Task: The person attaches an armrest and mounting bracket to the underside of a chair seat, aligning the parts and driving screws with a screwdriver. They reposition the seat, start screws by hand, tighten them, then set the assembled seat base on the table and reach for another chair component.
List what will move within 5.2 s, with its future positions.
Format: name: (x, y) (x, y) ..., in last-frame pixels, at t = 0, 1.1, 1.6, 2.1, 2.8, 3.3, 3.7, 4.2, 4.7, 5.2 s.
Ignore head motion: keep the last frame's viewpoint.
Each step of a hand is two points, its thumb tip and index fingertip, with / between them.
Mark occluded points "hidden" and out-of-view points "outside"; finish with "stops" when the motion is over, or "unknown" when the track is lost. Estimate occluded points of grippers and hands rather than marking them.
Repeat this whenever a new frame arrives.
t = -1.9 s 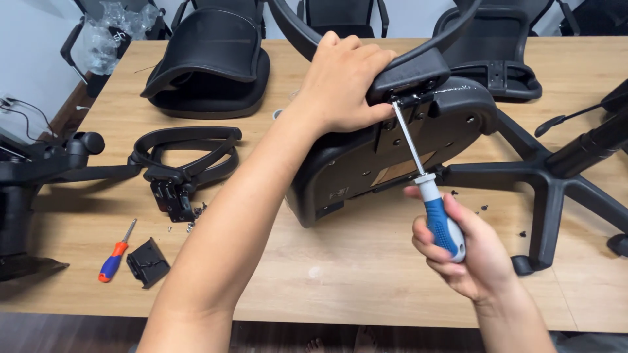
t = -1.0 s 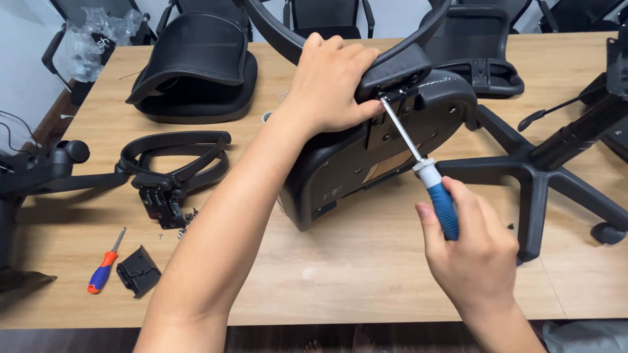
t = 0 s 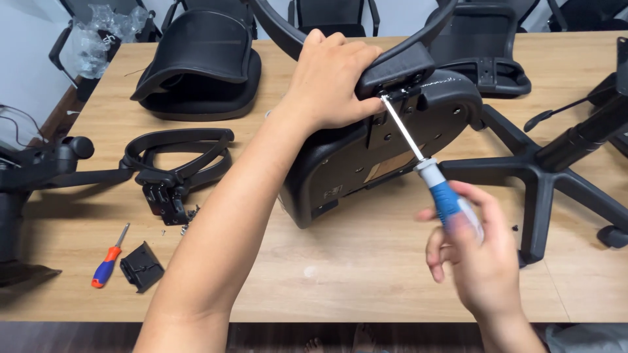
blue and gray screwdriver: (432, 176) (431, 176) (424, 177) (425, 171) (435, 167) (421, 168) (430, 177) (428, 183) (423, 188) (436, 176)
left hand: (380, 104)/(378, 56) (378, 102)/(377, 55) (377, 101)/(375, 53) (375, 100)/(374, 54) (378, 101)/(377, 54) (378, 100)/(375, 55) (378, 111)/(380, 61) (379, 118)/(387, 66) (376, 116)/(387, 63) (380, 107)/(382, 57)
right hand: (477, 201)/(440, 189) (443, 209)/(447, 189) (462, 193)/(415, 209) (464, 193)/(433, 205) (428, 197)/(415, 191) (417, 196)/(415, 189) (433, 203)/(417, 197) (409, 218)/(419, 194) (425, 213)/(401, 202) (440, 196)/(405, 198)

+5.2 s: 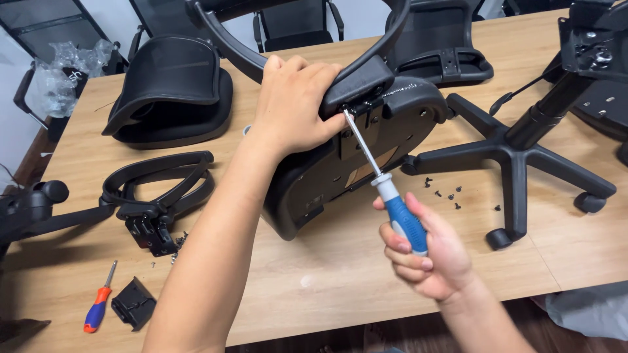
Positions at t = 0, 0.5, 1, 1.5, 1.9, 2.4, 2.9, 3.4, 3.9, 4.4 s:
blue and gray screwdriver: (388, 189) (381, 179) (392, 189) (436, 210) (440, 231) (434, 238) (435, 250) stops
black chair seat with attached armrest: (353, 153) (345, 149) (344, 150) (345, 151) (334, 175) (322, 185) (321, 211) (309, 232) (301, 239) (311, 231)
left hand: (343, 120)/(337, 72) (341, 112)/(330, 65) (339, 110)/(326, 66) (344, 114)/(322, 79) (309, 182)/(289, 144) (283, 210)/(266, 173) (253, 238)/(253, 201) (256, 288)/(272, 249) (265, 290)/(273, 279) (293, 285)/(309, 248)
right hand: (412, 196)/(379, 204) (385, 192)/(372, 176) (406, 195)/(383, 190) (431, 217)/(439, 210) (438, 236)/(446, 230) (432, 248)/(441, 237) (377, 171)/(379, 165) (366, 204)/(371, 215) (320, 204)/(309, 208) (331, 153)/(314, 136)

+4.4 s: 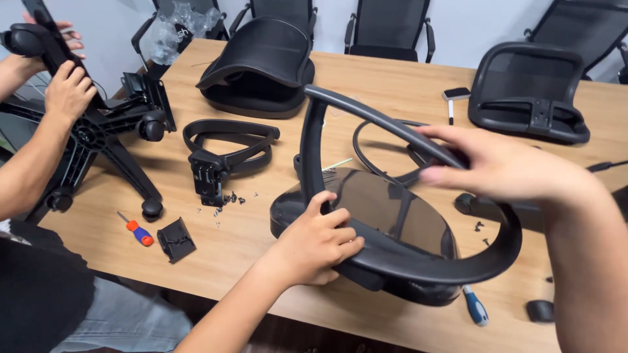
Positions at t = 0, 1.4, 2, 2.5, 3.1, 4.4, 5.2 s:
black chair seat with attached armrest: (368, 227) (385, 239) (391, 243) (387, 250) (354, 221) (359, 203) (390, 180)
left hand: (328, 273)/(356, 244) (319, 208)/(302, 208) (342, 195)/(331, 181) (316, 211)/(330, 220) (293, 164)/(313, 164) (441, 166)/(396, 145) (475, 168)/(450, 150)
right hand: (421, 159)/(402, 140) (449, 327)/(418, 271) (465, 298)/(426, 243) (468, 259)/(442, 212) (554, 265)/(568, 222) (391, 317)/(381, 313) (468, 220)/(488, 190)

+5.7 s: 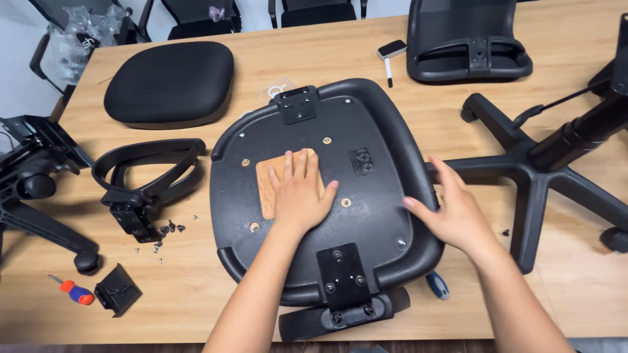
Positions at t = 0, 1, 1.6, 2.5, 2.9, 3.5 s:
black chair seat with attached armrest: (324, 194) (320, 197) (314, 193) (326, 173) (326, 164) (307, 168)
left hand: (335, 184)/(312, 154) (291, 201)/(283, 176) (300, 194)/(292, 169) (257, 200)/(230, 180) (254, 184)/(237, 170) (212, 209)/(213, 206)
right hand: (404, 207)/(428, 163) (383, 178)/(385, 145) (396, 172)/(405, 135) (396, 171)/(414, 133) (398, 159)/(411, 124) (390, 180)/(408, 142)

